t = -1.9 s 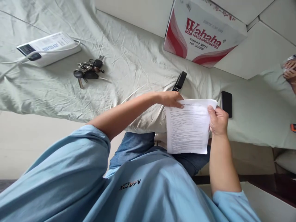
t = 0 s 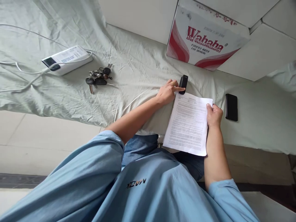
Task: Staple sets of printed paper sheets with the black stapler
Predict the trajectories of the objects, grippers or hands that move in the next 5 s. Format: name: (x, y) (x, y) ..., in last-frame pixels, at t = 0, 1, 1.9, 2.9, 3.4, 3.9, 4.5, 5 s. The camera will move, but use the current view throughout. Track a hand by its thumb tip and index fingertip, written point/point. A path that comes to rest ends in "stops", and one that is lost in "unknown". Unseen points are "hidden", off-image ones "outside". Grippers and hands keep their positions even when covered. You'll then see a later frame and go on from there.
stack of printed paper sheets: (189, 123) (185, 115) stops
left hand: (175, 90)/(183, 89) (183, 90)/(178, 91) unknown
right hand: (206, 101)/(211, 112) (206, 103)/(209, 102) (211, 102)/(210, 101) (209, 102)/(208, 101) (210, 102)/(209, 102) (213, 102)/(212, 107) (214, 103)/(211, 106) (211, 102)/(208, 108)

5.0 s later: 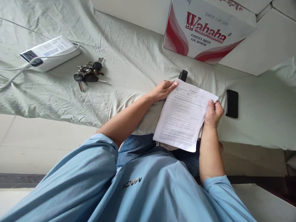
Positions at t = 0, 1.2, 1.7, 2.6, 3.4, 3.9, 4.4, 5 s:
stack of printed paper sheets: (184, 115) (183, 115) (181, 114) (181, 116) (203, 105) (200, 107) (197, 128) (185, 126)
left hand: (181, 83)/(172, 93) (182, 84)/(169, 92) (181, 82)/(168, 90) (175, 85)/(169, 95) (172, 101)/(169, 99) (173, 94)/(167, 96) (182, 111)/(174, 111) (168, 92)/(171, 90)
right hand: (211, 100)/(208, 106) (209, 99)/(207, 104) (216, 107)/(214, 108) (179, 137)/(181, 130) (208, 127)/(210, 122) (202, 133)/(201, 133) (224, 129)/(233, 119) (200, 105)/(203, 112)

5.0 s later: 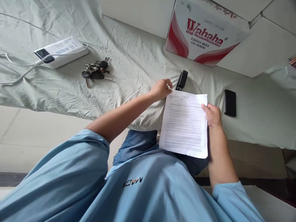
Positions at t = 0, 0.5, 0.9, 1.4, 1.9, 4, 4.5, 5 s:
stack of printed paper sheets: (185, 123) (184, 121) (185, 120) (188, 126) (188, 114) stops
black stapler: (182, 80) (182, 80) (182, 80) (182, 80) (184, 74) stops
left hand: (169, 91)/(172, 89) (171, 87)/(174, 86) (174, 86)/(182, 83) (172, 86)/(182, 78) (182, 78)/(172, 89) (182, 80)/(171, 89) (182, 85)/(172, 88) unknown
right hand: (199, 103)/(202, 110) (201, 103)/(206, 112) (203, 103)/(207, 112) (204, 108)/(204, 113) (208, 101)/(205, 104) (212, 102)/(212, 101) (216, 102)/(216, 104) (213, 102)/(214, 103)

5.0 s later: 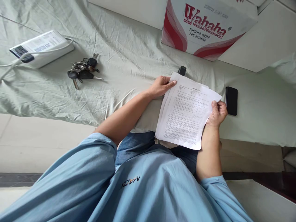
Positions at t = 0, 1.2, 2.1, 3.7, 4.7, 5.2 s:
stack of printed paper sheets: (186, 112) (186, 112) (187, 110) (210, 104) (202, 101) (190, 120)
right hand: (213, 101)/(214, 102) (213, 99)/(213, 102) (182, 137)/(181, 132) (210, 124)/(220, 113) (205, 129)/(206, 126) (209, 115)/(218, 101)

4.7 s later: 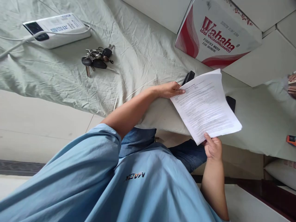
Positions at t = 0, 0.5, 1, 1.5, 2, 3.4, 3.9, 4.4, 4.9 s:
stack of printed paper sheets: (206, 106) (193, 122) (193, 126) (190, 126) (189, 124) (189, 122) (189, 127) (186, 116) (187, 113)
left hand: (186, 96)/(175, 95) (184, 108)/(173, 104) (183, 104)/(179, 102) (176, 93)/(180, 88) (175, 91)/(179, 86) (179, 86)/(188, 87) (183, 83)/(189, 80) (187, 88)/(177, 87) (190, 79)/(181, 87)
right hand: (204, 132)/(205, 129) (211, 119)/(219, 108) (214, 100)/(213, 105) (209, 103)/(210, 107) (206, 100)/(207, 104) (208, 99)/(208, 104) (214, 106)/(211, 111) (215, 101)/(211, 107) (214, 102)/(212, 103)

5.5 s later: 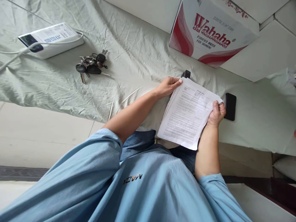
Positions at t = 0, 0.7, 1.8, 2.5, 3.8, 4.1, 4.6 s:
stack of printed paper sheets: (187, 113) (187, 114) (187, 115) (187, 116) (189, 109) (193, 111) (212, 105)
left hand: (186, 79)/(175, 88) (188, 82)/(175, 89) (188, 83)/(175, 90) (189, 87)/(174, 91) (186, 75)/(179, 86) (188, 75)/(182, 86) (182, 94)/(184, 87)
right hand: (217, 100)/(213, 103) (215, 101)/(212, 104) (215, 99)/(215, 105) (216, 100)/(214, 105) (181, 137)/(177, 135) (181, 136)/(181, 137) (210, 138)/(212, 133)

